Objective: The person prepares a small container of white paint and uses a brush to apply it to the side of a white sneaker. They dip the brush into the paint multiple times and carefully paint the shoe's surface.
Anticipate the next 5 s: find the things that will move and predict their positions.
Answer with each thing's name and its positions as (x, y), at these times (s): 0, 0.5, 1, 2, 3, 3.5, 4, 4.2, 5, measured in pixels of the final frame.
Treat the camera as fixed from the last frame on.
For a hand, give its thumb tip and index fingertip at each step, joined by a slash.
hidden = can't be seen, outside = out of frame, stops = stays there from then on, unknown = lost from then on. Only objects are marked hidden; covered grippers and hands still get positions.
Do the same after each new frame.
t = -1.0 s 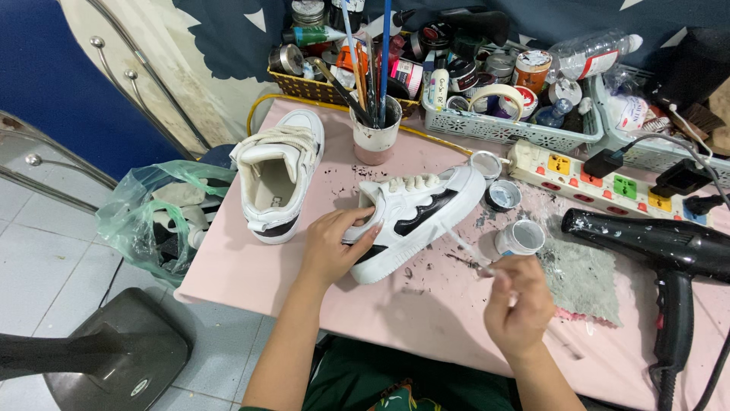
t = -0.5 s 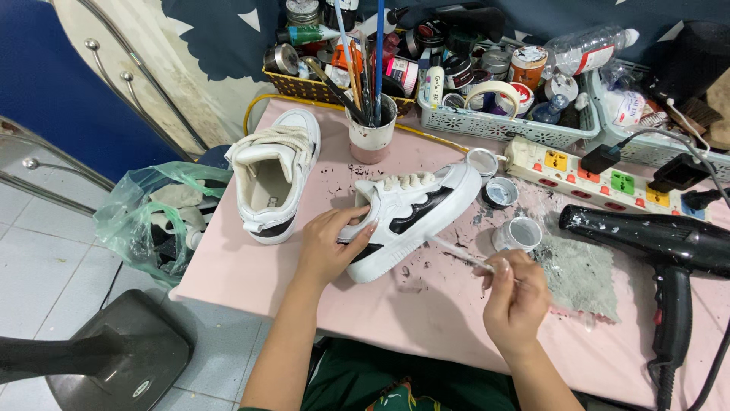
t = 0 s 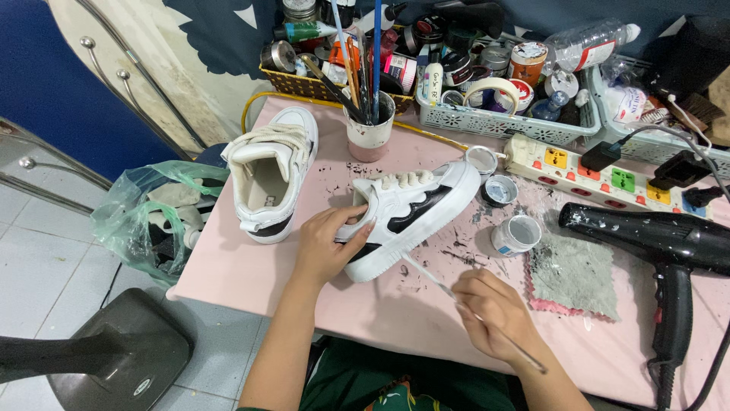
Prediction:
thin clear-handled paintbrush: (468, 308) (474, 310) (471, 305) (474, 268) (479, 262) (466, 259) (479, 268) (483, 268) (629, 249)
right hand: (456, 297)/(468, 297) (452, 300)/(465, 295) (449, 296)/(463, 291) (480, 264)/(488, 273) (488, 260)/(497, 271) (474, 261)/(483, 270) (491, 267)/(499, 281) (497, 264)/(499, 273) (622, 240)/(624, 247)

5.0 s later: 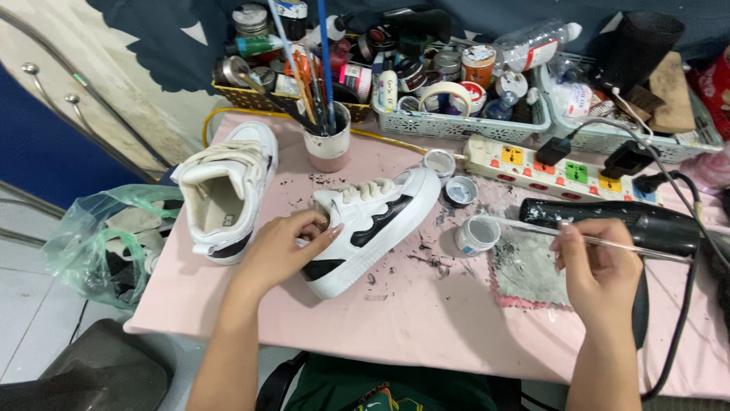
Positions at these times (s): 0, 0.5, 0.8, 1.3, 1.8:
white sneaker with black trim: (370, 226) (372, 232) (372, 212) (379, 210) (380, 207)
thin clear-handled paintbrush: (576, 237) (532, 238) (559, 237) (560, 239) (462, 220)
left hand: (337, 234)/(323, 233) (351, 232)/(325, 245) (352, 212)/(331, 235) (359, 213)/(344, 242) (362, 217)/(348, 241)
right hand: (569, 229)/(572, 236) (514, 235)/(524, 235) (543, 227)/(547, 234) (553, 228)/(556, 239) (470, 208)/(472, 215)

